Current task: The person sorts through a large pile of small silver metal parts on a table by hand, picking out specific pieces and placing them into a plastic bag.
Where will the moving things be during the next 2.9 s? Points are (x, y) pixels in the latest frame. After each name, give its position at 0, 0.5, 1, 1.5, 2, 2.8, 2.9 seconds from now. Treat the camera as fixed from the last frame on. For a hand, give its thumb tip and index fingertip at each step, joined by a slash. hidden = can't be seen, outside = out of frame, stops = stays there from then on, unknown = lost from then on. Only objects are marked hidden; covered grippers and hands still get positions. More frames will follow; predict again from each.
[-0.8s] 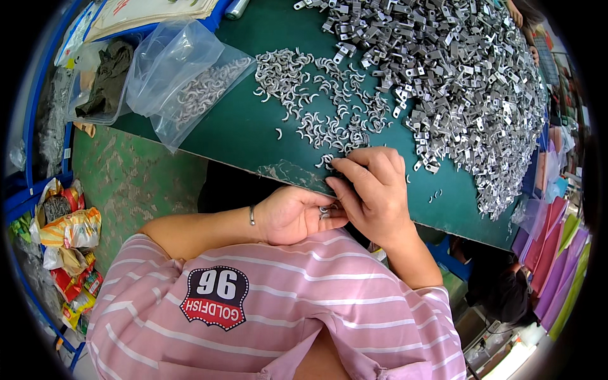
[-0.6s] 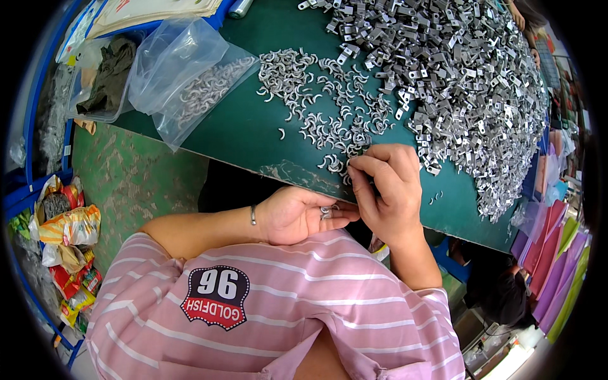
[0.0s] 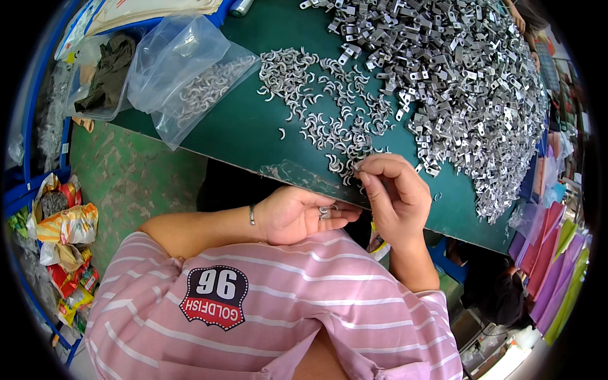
handful of curved silver clips: (325, 211) (326, 211) (326, 211) (318, 191) (307, 165) hidden hidden
small curved silver clip: (358, 166) (361, 182) (354, 180) (348, 178) (345, 169) (316, 145) (316, 145)
left hand: (333, 197)/(355, 192) (331, 196)/(352, 194) (330, 193)/(349, 192) (318, 202)/(336, 202) (333, 175)/(334, 165) (305, 142)/(319, 140) (304, 142)/(318, 140)
right hand: (361, 175)/(367, 168) (361, 192)/(371, 188) (344, 172)/(343, 163) (356, 176)/(361, 168) (348, 173)/(361, 167) (345, 151)/(350, 144) (344, 151)/(350, 144)

